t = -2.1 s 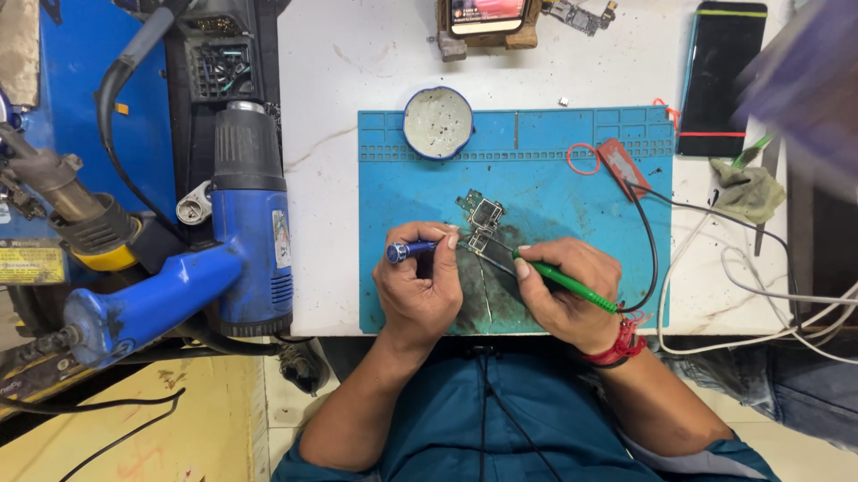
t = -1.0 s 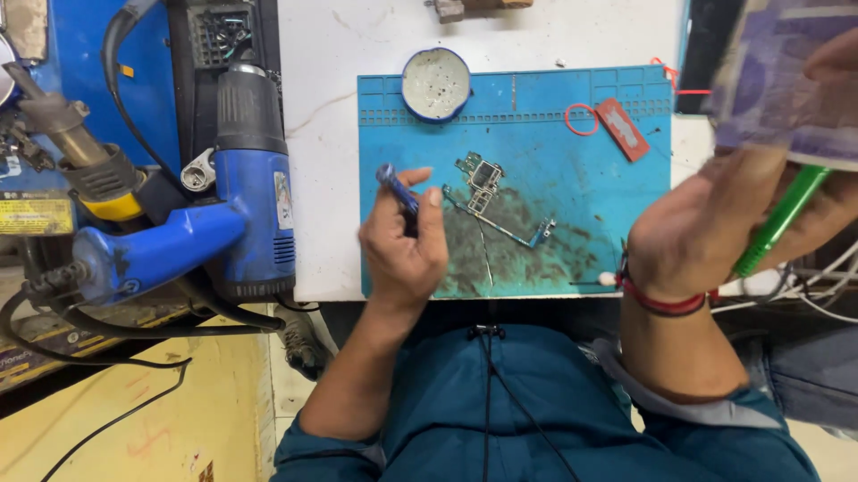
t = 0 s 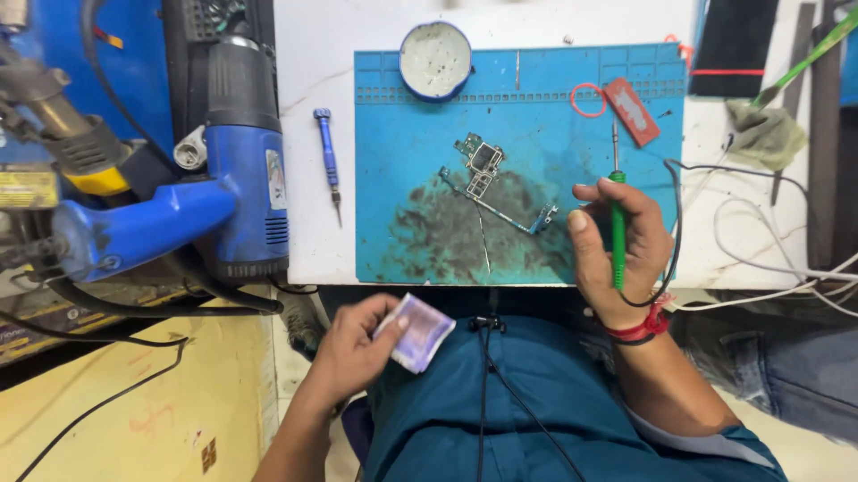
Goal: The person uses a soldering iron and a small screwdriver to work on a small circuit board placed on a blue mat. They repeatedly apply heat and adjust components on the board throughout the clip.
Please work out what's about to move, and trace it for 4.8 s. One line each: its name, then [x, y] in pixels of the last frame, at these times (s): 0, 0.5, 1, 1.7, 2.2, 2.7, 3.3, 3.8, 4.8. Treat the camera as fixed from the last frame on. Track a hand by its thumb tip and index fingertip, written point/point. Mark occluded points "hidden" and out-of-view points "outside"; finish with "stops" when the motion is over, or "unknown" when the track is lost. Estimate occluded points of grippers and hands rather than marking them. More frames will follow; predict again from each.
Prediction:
blue precision screwdriver: [330, 163] [330, 163] [330, 163] [336, 101] [403, 110] [441, 120] [447, 126] [446, 128] [451, 132]
green soldering iron: [618, 208] [617, 210] [616, 203] [573, 217] stops
folded purple banknotes: [414, 332] [436, 312] hidden hidden hidden hidden hidden hidden hidden
left hand: [403, 312]/[409, 309] [414, 300]/[417, 308] [377, 295]/[409, 281] [346, 169]/[319, 137] [423, 184]/[401, 156] [467, 176]/[446, 157] [470, 178]/[449, 159] stops
right hand: [578, 213]/[608, 185] [575, 211]/[602, 185] [576, 213]/[602, 181] [556, 205]/[564, 200] stops

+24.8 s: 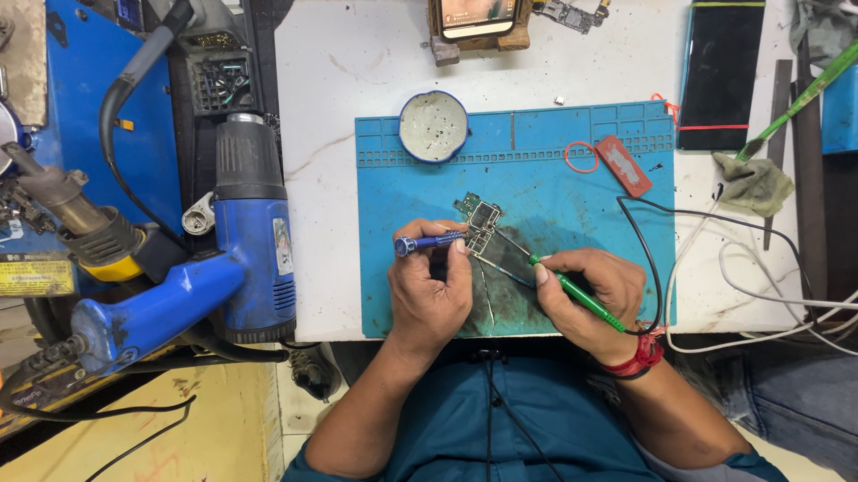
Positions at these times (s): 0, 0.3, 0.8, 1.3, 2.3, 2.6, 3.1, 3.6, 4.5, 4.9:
green soldering iron: [558, 278] [557, 280] [559, 280] [559, 282] [581, 278] [562, 279] [556, 281] stops
right hand: [541, 269]/[548, 263] [542, 268]/[548, 263] [542, 269]/[550, 267] [542, 269]/[550, 265] [560, 267]/[568, 259] [546, 270]/[557, 264] [541, 272]/[551, 267] stops

